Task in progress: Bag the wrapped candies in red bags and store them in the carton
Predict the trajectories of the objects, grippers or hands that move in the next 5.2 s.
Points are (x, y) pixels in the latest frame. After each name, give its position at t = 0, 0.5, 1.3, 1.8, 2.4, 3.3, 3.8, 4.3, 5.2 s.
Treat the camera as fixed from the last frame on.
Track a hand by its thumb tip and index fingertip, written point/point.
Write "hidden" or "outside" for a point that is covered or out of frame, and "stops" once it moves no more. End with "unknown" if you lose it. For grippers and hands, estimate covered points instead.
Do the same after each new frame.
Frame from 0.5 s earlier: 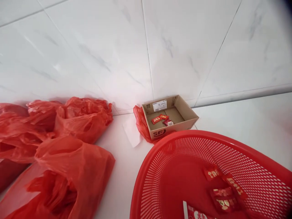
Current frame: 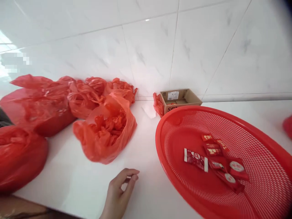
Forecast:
small red plastic bag: hidden hidden (97, 115) (96, 205) (155, 188) (86, 190) (106, 204) (146, 201) outside
red candy packet with white ends: (196, 159) (196, 159) (196, 159) (196, 159) (196, 159) (196, 159) (196, 159) (196, 159) (199, 153)
left hand: (134, 175)/(137, 175) (101, 148)/(92, 135) (105, 147)/(102, 140) (79, 214)/(72, 164) (105, 191)/(103, 184) (55, 201)/(84, 171) (79, 212)/(80, 189) outside/(140, 204) outside/(128, 190)

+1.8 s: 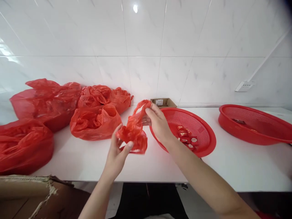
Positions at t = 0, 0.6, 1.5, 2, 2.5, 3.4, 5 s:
small red plastic bag: (135, 131) (154, 132) (113, 150) (124, 159) (146, 159) (158, 190) (154, 167)
red candy packet with white ends: (174, 140) (174, 140) (174, 140) (174, 140) (174, 140) (176, 136) (152, 162)
left hand: (125, 139)/(116, 125) (126, 146)/(123, 146) (105, 145)/(113, 138) (110, 160)/(108, 151) (141, 166)/(143, 159) (131, 165)/(135, 153) (133, 158)/(130, 147)
right hand: (146, 104)/(145, 107) (187, 110)/(188, 114) (139, 159)/(138, 160) (135, 164)/(129, 160) (150, 172)/(142, 163) (180, 146)/(172, 139) (184, 129)/(181, 128)

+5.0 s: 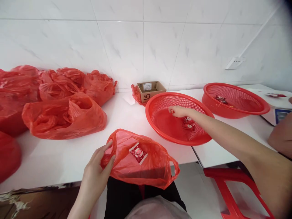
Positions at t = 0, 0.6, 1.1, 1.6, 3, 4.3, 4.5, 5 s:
small red plastic bag: (139, 159) (129, 159) (132, 150) (131, 154) (127, 153) (109, 145) (113, 142) (110, 137)
red candy packet with white ends: (138, 153) (128, 154) (128, 151) (129, 152) (122, 159) hidden hidden hidden
red candies with gold print: (172, 111) (136, 145) (137, 142) (138, 143) (136, 148) hidden hidden hidden
red candies with round white logos: (188, 123) (188, 123) (188, 123) (186, 126) (125, 157) hidden hidden hidden
left hand: (114, 154)/(112, 142) (103, 144)/(108, 140) (104, 143)/(108, 140) (105, 148)/(107, 145) (92, 149)/(98, 143) (24, 111)/(34, 117) (76, 113)/(80, 116) (68, 110)/(72, 102)
right hand: (173, 114)/(170, 113) (135, 143)/(127, 136) (147, 116)/(141, 115) (187, 131)/(185, 128) (177, 132)/(176, 132) (158, 88)/(147, 96) (127, 96)/(121, 104) (115, 85)/(114, 92)

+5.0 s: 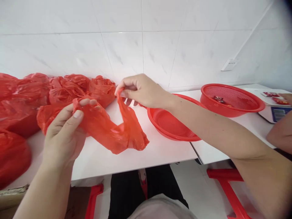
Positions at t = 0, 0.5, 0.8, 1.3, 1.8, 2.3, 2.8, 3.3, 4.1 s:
small red plastic bag: (116, 131) (118, 132) (119, 132) (130, 133) (122, 123) (127, 141) (129, 146) (129, 132) (133, 140)
right hand: (120, 87)/(120, 92) (115, 102)/(104, 92) (121, 102)/(121, 101) (121, 113)/(114, 113) (142, 100)/(144, 106) (128, 106)/(129, 113) (125, 115)/(126, 113) (135, 127)/(129, 118) (135, 122)/(134, 124)

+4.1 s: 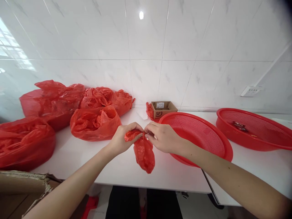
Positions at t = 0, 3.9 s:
right hand: (147, 135)/(146, 136) (131, 183)/(131, 181)

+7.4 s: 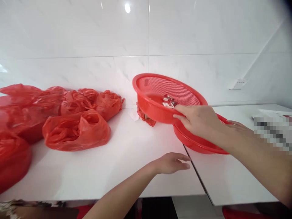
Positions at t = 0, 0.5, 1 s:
red plastic colander basket: (169, 99) (162, 136) (195, 136)
left hand: (190, 163)/(190, 158) (77, 127)/(77, 124) unknown
right hand: (178, 114)/(179, 116) (173, 154)/(167, 157) (160, 136)/(161, 128)

